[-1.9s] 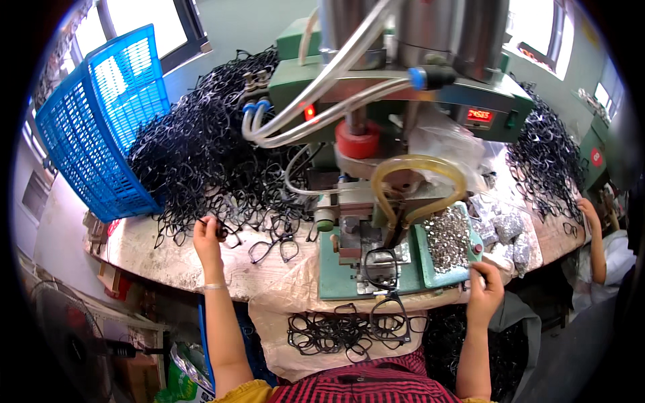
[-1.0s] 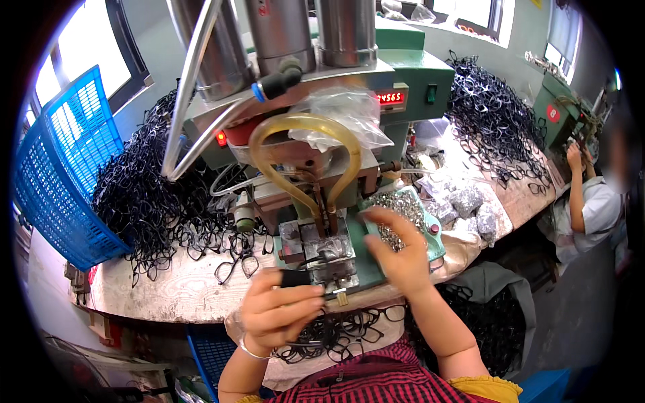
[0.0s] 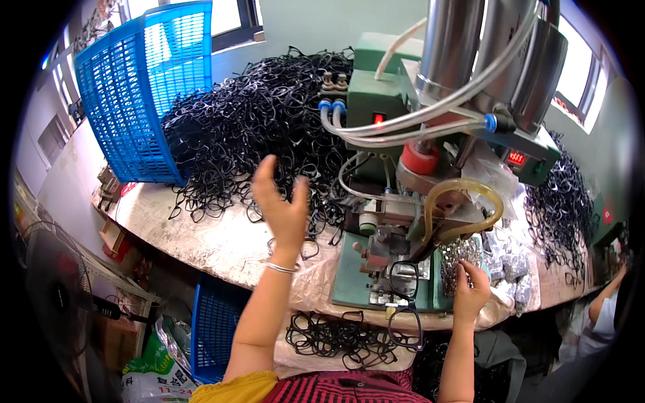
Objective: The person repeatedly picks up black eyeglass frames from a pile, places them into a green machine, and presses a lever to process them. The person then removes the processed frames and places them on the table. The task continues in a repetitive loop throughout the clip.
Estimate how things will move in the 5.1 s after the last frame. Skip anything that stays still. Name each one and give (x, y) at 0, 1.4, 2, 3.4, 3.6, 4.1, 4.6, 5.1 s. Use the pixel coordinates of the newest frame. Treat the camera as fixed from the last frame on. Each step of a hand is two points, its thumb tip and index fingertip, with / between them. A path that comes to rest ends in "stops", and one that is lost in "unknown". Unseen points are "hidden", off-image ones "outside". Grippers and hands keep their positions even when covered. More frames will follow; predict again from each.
black eyeglass frame: hidden (273, 249) (273, 249) (262, 251) (256, 246) (396, 296) (399, 305) (399, 305)
left hand: (301, 180)/(274, 158) (388, 318)/(404, 309) (333, 256)/(332, 243) (245, 262)/(238, 256) (224, 234)/(241, 241) (416, 346)/(404, 332) (339, 247)/(307, 215) (281, 221)/(281, 212)
right hand: (461, 267)/(463, 264) (436, 271)/(442, 257) (472, 266)/(472, 262) (413, 259)/(429, 240) (407, 258)/(422, 232) (450, 271)/(455, 264) (462, 266)/(458, 259) (455, 263)/(457, 258)

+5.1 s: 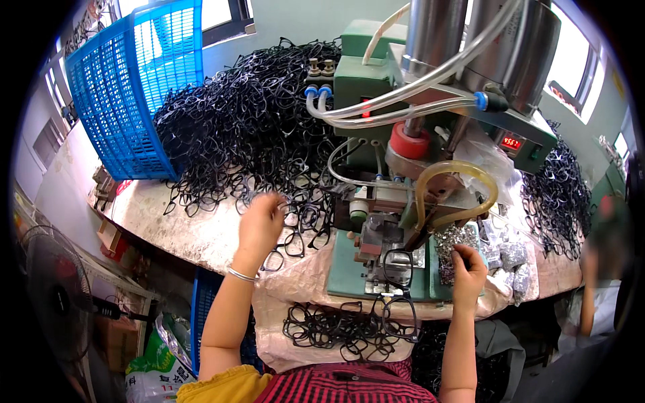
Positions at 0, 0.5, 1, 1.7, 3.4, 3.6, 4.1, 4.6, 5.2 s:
black eyeglass frame: (276, 252) (274, 242) (270, 211) (402, 292) (392, 295) hidden hidden hidden hidden
black eyeglass frame: hidden hidden hidden hidden (317, 240) (336, 237) (400, 292) stops
left hand: (281, 210)/(281, 201) (265, 271)/(264, 258) (256, 197)/(257, 197) (394, 306)/(408, 299) (327, 227)/(333, 218) (368, 233)/(372, 228) (400, 304)/(408, 293) (243, 209)/(242, 204) (271, 226)/(269, 223)
right hand: (455, 253)/(456, 249) (429, 250)/(434, 241) (411, 247)/(429, 222) (457, 259)/(461, 255) (414, 245)/(433, 220) (415, 259)/(432, 226) (445, 256)/(448, 248) (460, 258)/(464, 253) (466, 251)/(471, 246)

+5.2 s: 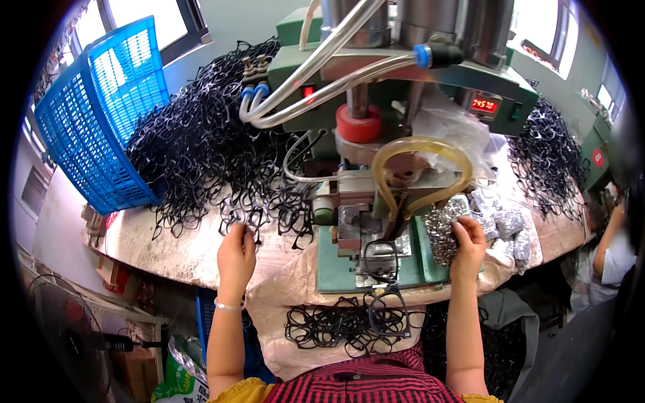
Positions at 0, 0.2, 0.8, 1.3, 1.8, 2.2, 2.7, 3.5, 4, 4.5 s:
black eyeglass frame: (243, 224) (258, 242) (289, 219) (384, 283) (384, 287) (384, 287) (384, 287) hidden hidden hidden
black eyeglass frame: hidden hidden hidden hidden hidden (248, 232) (249, 225) (383, 278) (392, 284) (392, 284)
left hand: (250, 234)/(247, 231) (253, 242)/(255, 248) (294, 225)/(302, 224) (378, 296)/(390, 288) (315, 215)/(282, 174) (247, 232)/(248, 222) (263, 231)/(264, 228) (380, 298)/(394, 287) (304, 265)/(271, 240) (267, 195)/(254, 183)
right hand: (456, 226)/(461, 220) (418, 227)/(421, 220) (387, 240)/(401, 206) (440, 239)/(443, 234) (445, 224)/(447, 219) (450, 215)/(448, 212) (409, 234)/(415, 223) (445, 242)/(450, 236) (466, 235)/(464, 233) (468, 248)/(469, 242)

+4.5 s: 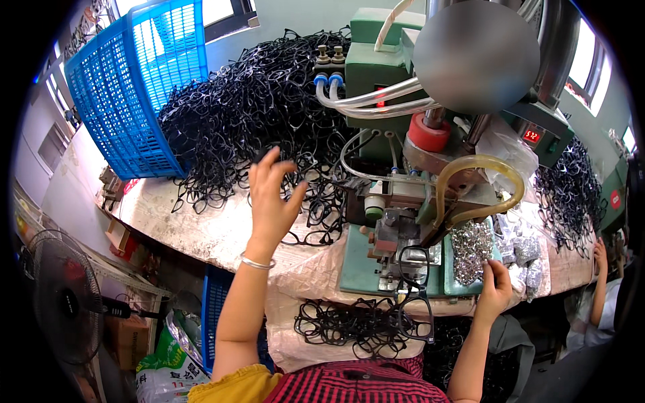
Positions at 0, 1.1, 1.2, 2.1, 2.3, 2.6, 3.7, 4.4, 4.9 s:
black eyeglass frame: hidden (367, 256) (397, 292) (413, 291) (413, 291) (413, 291) hidden hidden hidden
black eyeglass frame: hidden hidden hidden (268, 209) (268, 209) (266, 220) (405, 325) (413, 293) (413, 293)
left hand: (304, 185)/(294, 171) (376, 258)/(383, 256) (394, 297)/(409, 287) (360, 208)/(326, 166) (289, 219)/(283, 196) (259, 222)/(267, 212) (410, 286)/(413, 303) (338, 265)/(329, 256) (262, 157)/(258, 139)
right hand: (486, 268)/(488, 262) (428, 263)/(445, 227) (442, 258)/(447, 239) (477, 234)/(476, 232) (477, 244)/(480, 238) (473, 254)/(476, 251) (444, 254)/(449, 235) (482, 259)/(485, 258) (472, 247)/(473, 241)

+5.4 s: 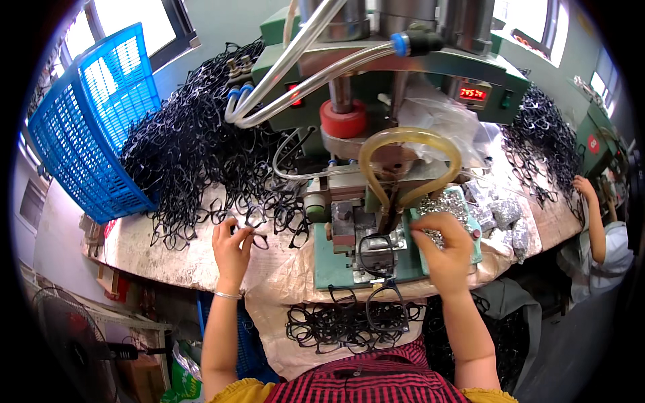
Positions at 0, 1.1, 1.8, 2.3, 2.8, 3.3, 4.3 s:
black eyeglass frame: (249, 233) (380, 280) (392, 279) (392, 279) (392, 279) hidden hidden
black eyeglass frame: hidden hidden hidden hidden (267, 228) (272, 175) (393, 277)
left hand: (249, 234)/(248, 230) (388, 266)/(397, 280) (235, 256)/(236, 254) (254, 236)/(254, 233) (262, 226)/(261, 225) (285, 195)/(291, 180) (385, 291)/(394, 278)
right hand: (419, 232)/(419, 227) (448, 233)/(452, 234) (449, 235)/(451, 228) (468, 255)/(470, 250) (403, 220)/(414, 207) (386, 230)/(404, 203) (451, 226)/(456, 226)

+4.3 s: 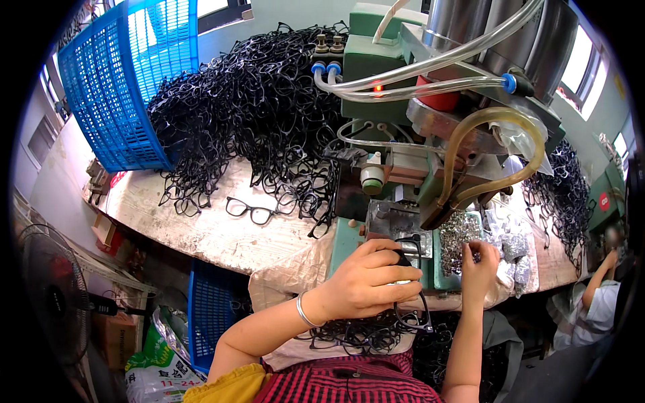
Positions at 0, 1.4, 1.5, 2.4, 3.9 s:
black eyeglass frame: hidden hidden (308, 178) (368, 280) (397, 290)
left hand: (403, 296)/(416, 285) (297, 175)/(297, 168) (305, 185)/(305, 182) (388, 288)/(404, 278) (255, 218)/(256, 212)
right hand: (466, 249)/(470, 250) (454, 261)/(456, 255) (436, 239)/(439, 233) (429, 258)/(437, 231) (471, 274)/(474, 268)

